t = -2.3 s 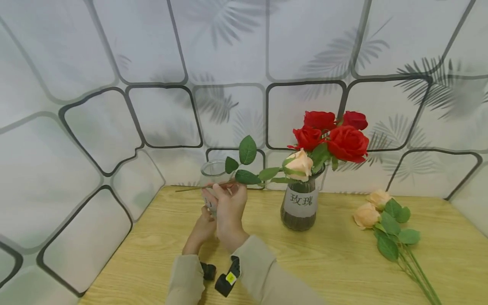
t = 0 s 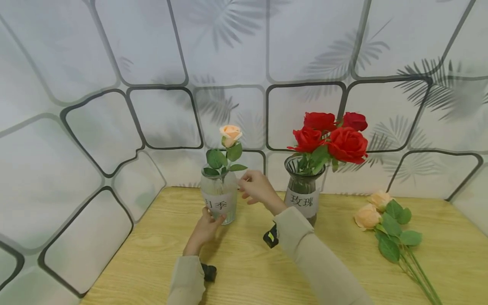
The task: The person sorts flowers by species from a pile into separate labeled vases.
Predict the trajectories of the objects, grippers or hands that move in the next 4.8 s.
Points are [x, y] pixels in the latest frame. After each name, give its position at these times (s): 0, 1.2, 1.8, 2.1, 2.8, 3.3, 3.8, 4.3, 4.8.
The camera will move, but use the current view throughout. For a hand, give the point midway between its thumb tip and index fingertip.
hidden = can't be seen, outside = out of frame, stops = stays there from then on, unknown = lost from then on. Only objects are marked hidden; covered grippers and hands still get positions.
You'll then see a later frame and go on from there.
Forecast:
right hand: [238, 183] [280, 208] [298, 213] [309, 215] [339, 220] [361, 224] [389, 228] [411, 228] [427, 239]

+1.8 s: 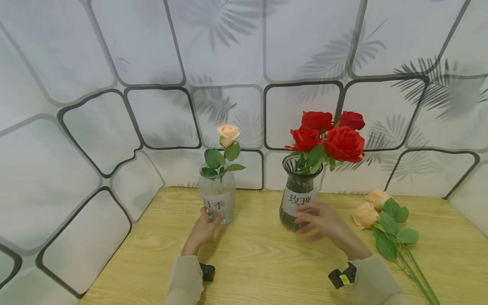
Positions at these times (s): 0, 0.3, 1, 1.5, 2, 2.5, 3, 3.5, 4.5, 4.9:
right hand: [296, 212] [307, 214] [336, 219] [359, 223] [387, 227] [408, 226] [424, 237] [428, 249] [417, 256] [419, 256]

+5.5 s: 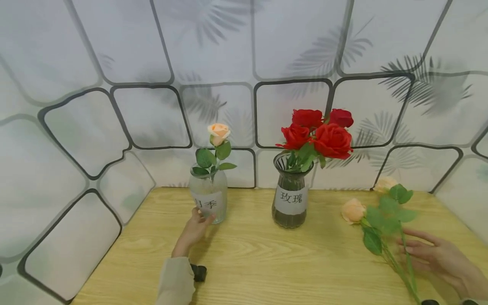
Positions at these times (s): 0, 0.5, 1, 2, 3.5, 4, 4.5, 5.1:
large peach rose: [400, 225] [410, 221] [407, 217] [395, 211] [354, 203] [343, 204] [329, 202] [317, 200]
right hand: [405, 239] [413, 230] [410, 226] [388, 214] [342, 207] [329, 205] [315, 199] [302, 197]

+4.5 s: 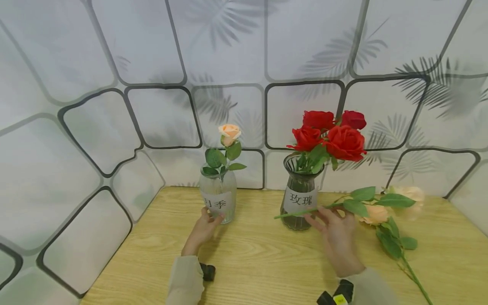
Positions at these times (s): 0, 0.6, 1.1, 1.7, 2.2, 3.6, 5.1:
large peach rose: [345, 204] [333, 201] [322, 199] [306, 194] [295, 187] [254, 152] [234, 158]
right hand: [326, 202] [312, 199] [301, 202] [285, 187] [269, 181] [227, 161] [247, 193]

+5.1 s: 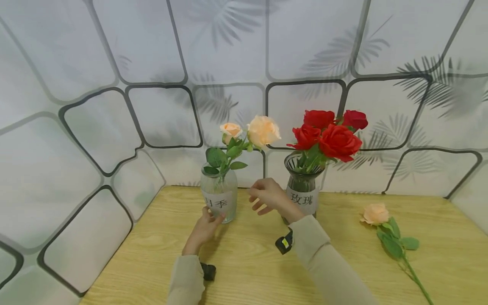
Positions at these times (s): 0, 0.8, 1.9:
right hand: [248, 193] [278, 210] [324, 222]

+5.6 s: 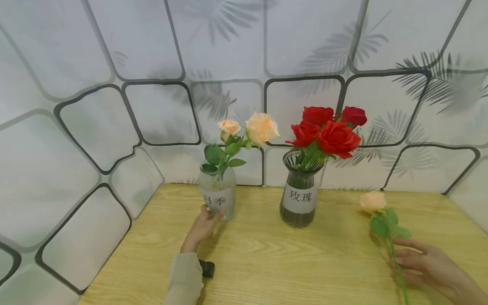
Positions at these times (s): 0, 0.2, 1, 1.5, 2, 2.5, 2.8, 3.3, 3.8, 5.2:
medium peach rose: [390, 240] [390, 237] [391, 225] [391, 219] [386, 217] [374, 212] [365, 211] [346, 206] [333, 205] [296, 188]

